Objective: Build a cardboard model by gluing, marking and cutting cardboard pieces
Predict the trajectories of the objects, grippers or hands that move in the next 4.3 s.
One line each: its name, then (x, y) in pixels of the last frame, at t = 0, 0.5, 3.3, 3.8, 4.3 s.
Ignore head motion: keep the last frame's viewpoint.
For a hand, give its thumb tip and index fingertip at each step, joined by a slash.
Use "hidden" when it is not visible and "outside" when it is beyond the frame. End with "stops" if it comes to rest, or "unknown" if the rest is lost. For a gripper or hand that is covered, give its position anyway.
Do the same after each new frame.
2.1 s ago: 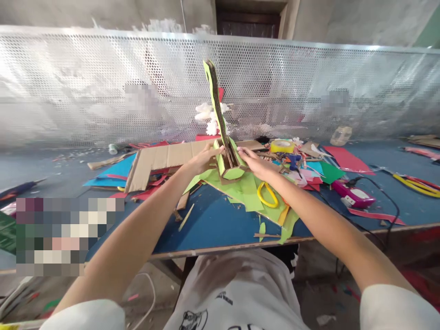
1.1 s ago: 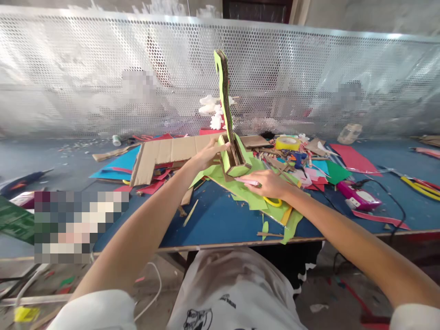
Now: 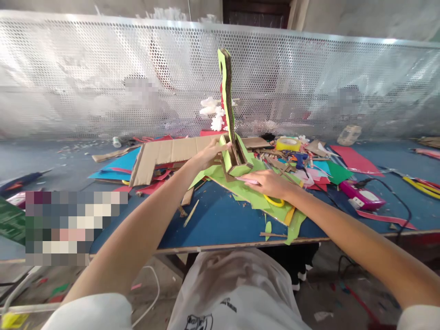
green cardboard model with long handle: (233, 143) (233, 143) (214, 135) (218, 138) (222, 140)
pink pen: (247, 181) (253, 181) (265, 125) (263, 130) (262, 131)
notched brown cardboard sheet: (177, 151) (177, 151) (242, 110) stops
left hand: (234, 144)/(226, 143) (234, 144)/(226, 143) (218, 124)/(232, 130) unknown
right hand: (246, 184)/(237, 179) (250, 182)/(245, 183) (256, 125)/(265, 127) (254, 127)/(262, 131) (252, 128)/(258, 131)

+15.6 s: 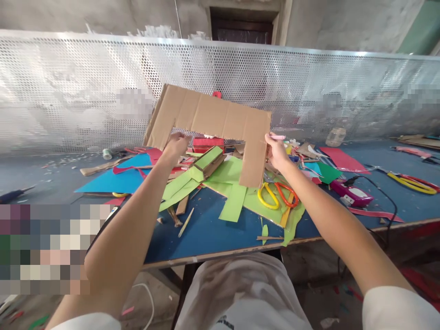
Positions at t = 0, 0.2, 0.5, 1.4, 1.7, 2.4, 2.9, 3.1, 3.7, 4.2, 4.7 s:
pink pen: (277, 138) (281, 136) (272, 140) (263, 166) (258, 174) (256, 178) (256, 176) (256, 177) (255, 173) (256, 169) (256, 173)
notched brown cardboard sheet: (212, 115) (215, 106) (206, 110) (200, 132) (197, 132) (197, 131) (197, 129) (196, 130) (196, 127) stops
right hand: (262, 131)/(268, 139) (266, 128)/(273, 137) (259, 132)/(265, 142) (249, 166)/(247, 167) (248, 178)/(249, 177) (247, 179)/(248, 180) (247, 178)/(247, 179) (247, 179)/(247, 180) (247, 174)/(246, 174) (248, 172)/(246, 170) (249, 174)/(248, 174)

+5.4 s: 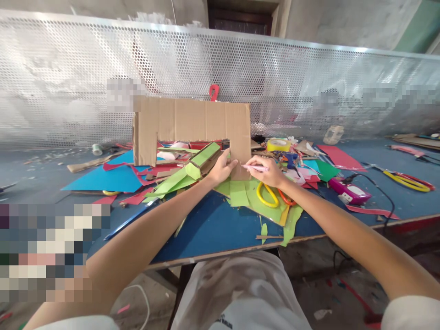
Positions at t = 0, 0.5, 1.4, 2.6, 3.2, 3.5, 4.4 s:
pink pen: (254, 168) (255, 166) (255, 160) (257, 154) (259, 149) (259, 148) (259, 144)
notched brown cardboard sheet: (192, 120) (193, 118) (192, 115) (192, 114) stops
right hand: (247, 169)/(246, 169) (248, 166)/(246, 165) (248, 161)/(246, 157) (251, 156)/(247, 153) (254, 151)/(248, 146) (254, 149)/(249, 145) (255, 146)/(249, 139)

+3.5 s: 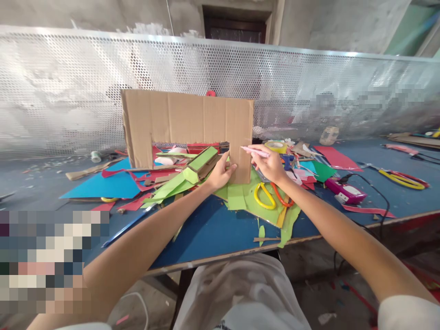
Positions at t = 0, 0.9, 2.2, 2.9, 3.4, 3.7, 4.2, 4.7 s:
pink pen: (255, 151) (255, 147) (263, 156) (252, 175) stops
notched brown cardboard sheet: (188, 117) (189, 118) (242, 111) (242, 123) (241, 126) stops
left hand: (241, 167)/(237, 151) (241, 166)/(236, 151) (212, 171)/(225, 160) (209, 178)/(222, 169) (209, 179)/(221, 171) stops
right hand: (250, 153)/(245, 148) (251, 150)/(245, 143) (254, 160)/(249, 159) (243, 178)/(243, 178) (243, 182)/(243, 182) stops

